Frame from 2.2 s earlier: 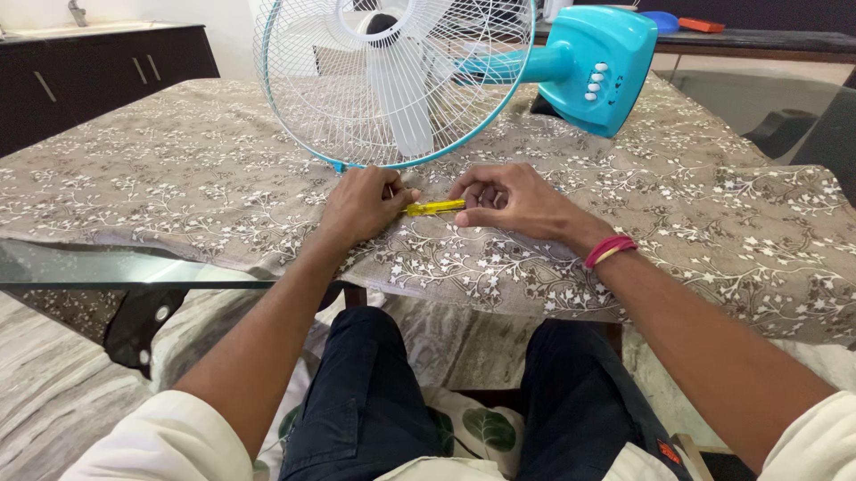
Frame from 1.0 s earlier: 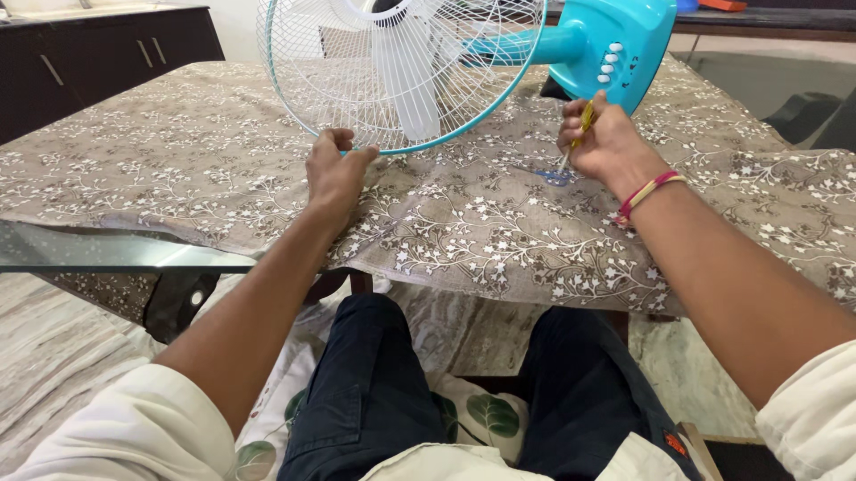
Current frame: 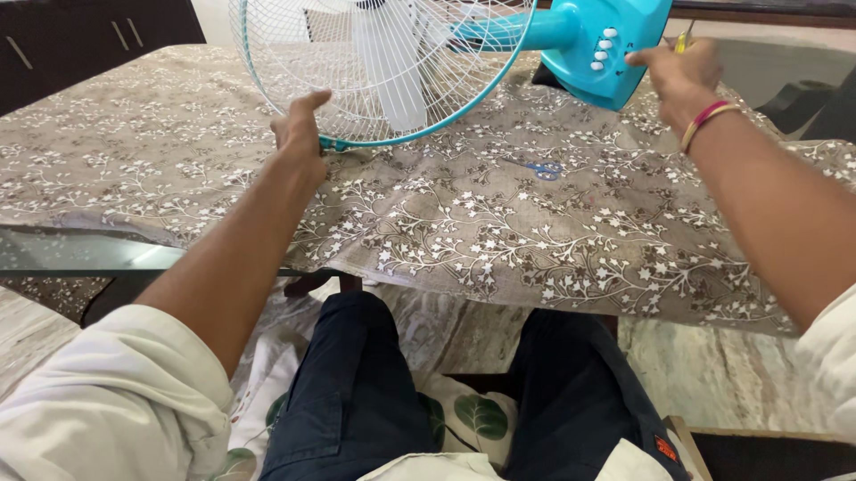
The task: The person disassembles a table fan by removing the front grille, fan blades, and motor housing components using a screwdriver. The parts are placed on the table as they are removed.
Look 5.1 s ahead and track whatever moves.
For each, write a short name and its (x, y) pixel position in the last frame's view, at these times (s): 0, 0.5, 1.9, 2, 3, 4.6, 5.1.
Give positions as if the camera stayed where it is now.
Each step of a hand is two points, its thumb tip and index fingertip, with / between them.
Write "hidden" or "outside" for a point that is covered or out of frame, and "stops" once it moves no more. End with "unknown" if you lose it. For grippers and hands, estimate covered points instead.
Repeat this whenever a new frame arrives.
yellow screwdriver: (682, 41) (673, 48) outside outside hidden hidden (514, 56)
white wire front grille: (374, 16) (389, 42) (422, 23) (422, 22) (404, 19) (78, 11) (69, 25)
turquoise table fan body: (522, 31) (539, 43) (566, 61) (574, 58) (550, 54) (535, 54) (588, 48)
left hand: (330, 98)/(292, 128) (336, 76)/(305, 107) (388, 130)/(287, 126) (384, 129)/(291, 125) (352, 113)/(333, 116) outside outside
right hand: (631, 62)/(660, 62) (629, 67)/(667, 46) (499, 18)/outside (446, 27)/(476, 4) (434, 22)/(484, 9) outside (481, 69)/(487, 59)

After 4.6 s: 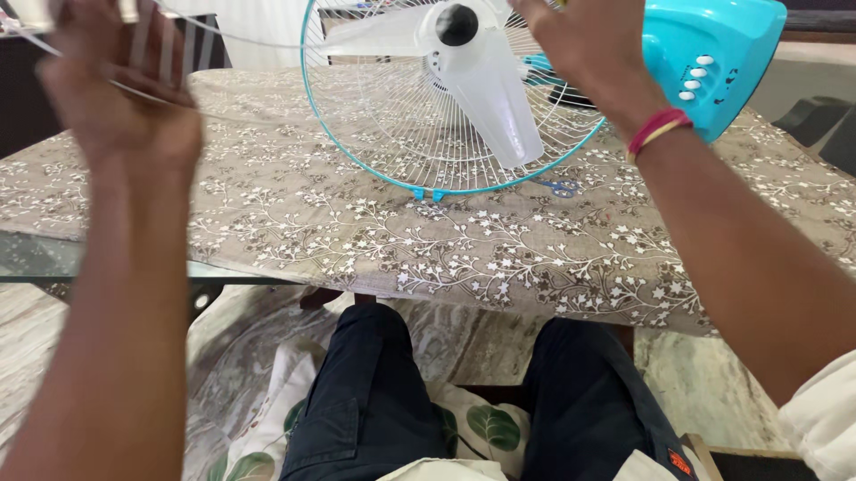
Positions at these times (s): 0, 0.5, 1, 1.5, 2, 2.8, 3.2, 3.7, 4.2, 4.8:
yellow screwdriver: hidden (526, 69) (532, 115) (529, 128) (522, 154) (525, 181) (568, 194) (596, 161) (683, 145) (642, 195)
white wire front grille: (140, 33) (133, 46) (153, 57) (164, 130) (193, 140) (193, 166) stops
turquoise table fan body: (551, 67) (601, 60) (589, 64) (589, 61) (587, 63) (583, 63) (607, 70) (610, 70) (612, 63) (612, 63)
beige floral tablecloth: (437, 219) (437, 219) (437, 219) (437, 219) (437, 219) (434, 221) (456, 244) stops
left hand: (93, 6)/(107, 10) (114, 14)/(83, 7) (198, 115)/(176, 99) (190, 176)/(191, 158) (236, 195)/(237, 176) (325, 250)/(333, 203) (339, 303)/(340, 230) (379, 204)/(362, 195) (434, 138)/(417, 101) (425, 161)/(412, 108)
right hand: (521, 12)/outside (500, 81)/(505, 72) (504, 127)/(507, 117) (503, 139)/(507, 129) (494, 177)/(499, 164) (505, 194)/(512, 179) (549, 210)/(551, 195) (543, 171)/(568, 169) (699, 129)/(720, 128) (644, 81)/(656, 69)

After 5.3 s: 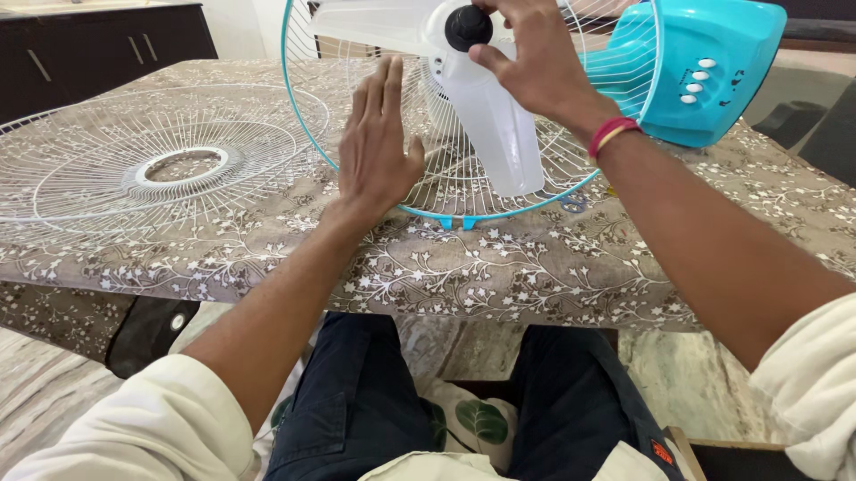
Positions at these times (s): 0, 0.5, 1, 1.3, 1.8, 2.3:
left hand: (409, 138)/(388, 58) (412, 144)/(394, 61) (404, 143)/(393, 55) (410, 148)/(393, 63) (428, 141)/(391, 65) (424, 123)/(420, 80)
right hand: (475, 53)/(486, 12) (468, 39)/(459, 11) (472, 41)/(474, 13) (472, 38)/(472, 14) (463, 39)/(483, 22) (440, 31)/(479, 16)

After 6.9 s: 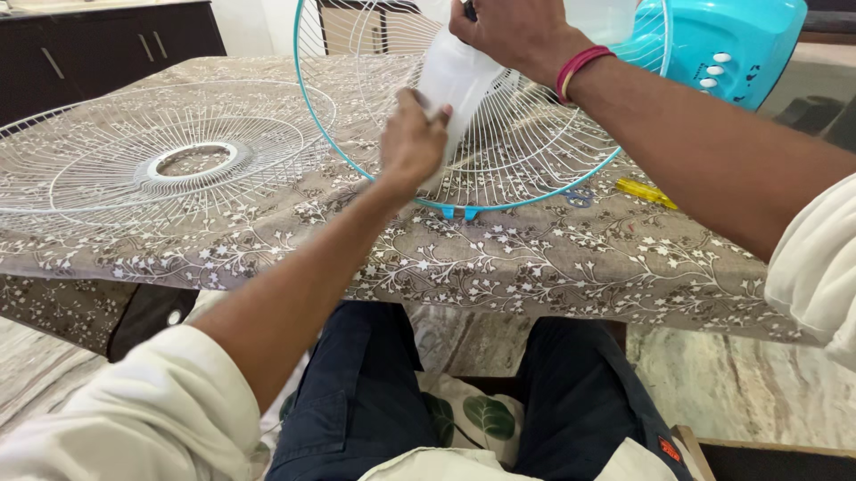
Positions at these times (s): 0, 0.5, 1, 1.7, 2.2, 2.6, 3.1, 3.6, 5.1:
black blade cap nut: (469, 9) (472, 14) (473, 26) (479, 25) stops
left hand: (447, 108)/(424, 110) (476, 148)/(478, 142) (412, 83)/(378, 20) (412, 132)/(384, 58) (401, 144)/(378, 76) (396, 146)/(378, 77) stops
right hand: (458, 11)/(474, 7) (452, 18)/(484, 19) (467, 36)/(483, 22) (459, 46)/(505, 17) (468, 49)/(490, 16) (469, 68)/(500, 16) (473, 81)/(505, 15) (472, 82)/(502, 9) (469, 81)/(501, 3)

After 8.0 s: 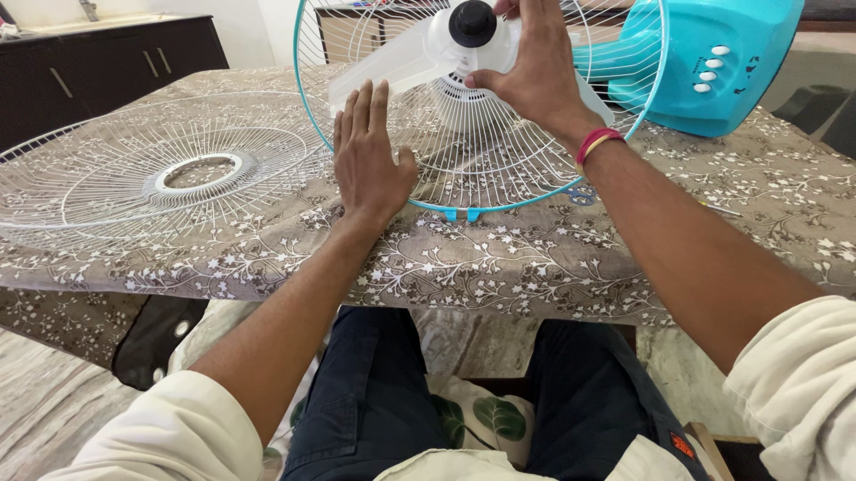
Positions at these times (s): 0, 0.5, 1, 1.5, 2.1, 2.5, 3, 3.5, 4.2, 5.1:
translucent white fan blades: (468, 53) (469, 52) (468, 53) (468, 53) (468, 53) (469, 53) (468, 52) (468, 52) (462, 40) (459, 38)
black blade cap nut: (472, 23) (473, 22) (473, 23) (473, 21) (473, 21) (474, 23) (472, 21) (472, 20) hidden (421, 137)
left hand: (396, 151)/(376, 81) (397, 152)/(377, 81) (395, 153)/(377, 80) (397, 154)/(378, 81) (397, 154)/(377, 82) (398, 155)/(378, 83) (396, 153)/(377, 81) (396, 154)/(378, 81) (445, 162)/(430, 106) (413, 133)/(412, 124)
right hand: (466, 84)/(499, 11) (464, 90)/outside (467, 92)/outside (467, 91)/(485, 2) (467, 90)/(493, 1) (469, 91)/outside (470, 92)/outside (467, 87)/(492, 9) (466, 87)/(476, 10) (467, 89)/(480, 29)

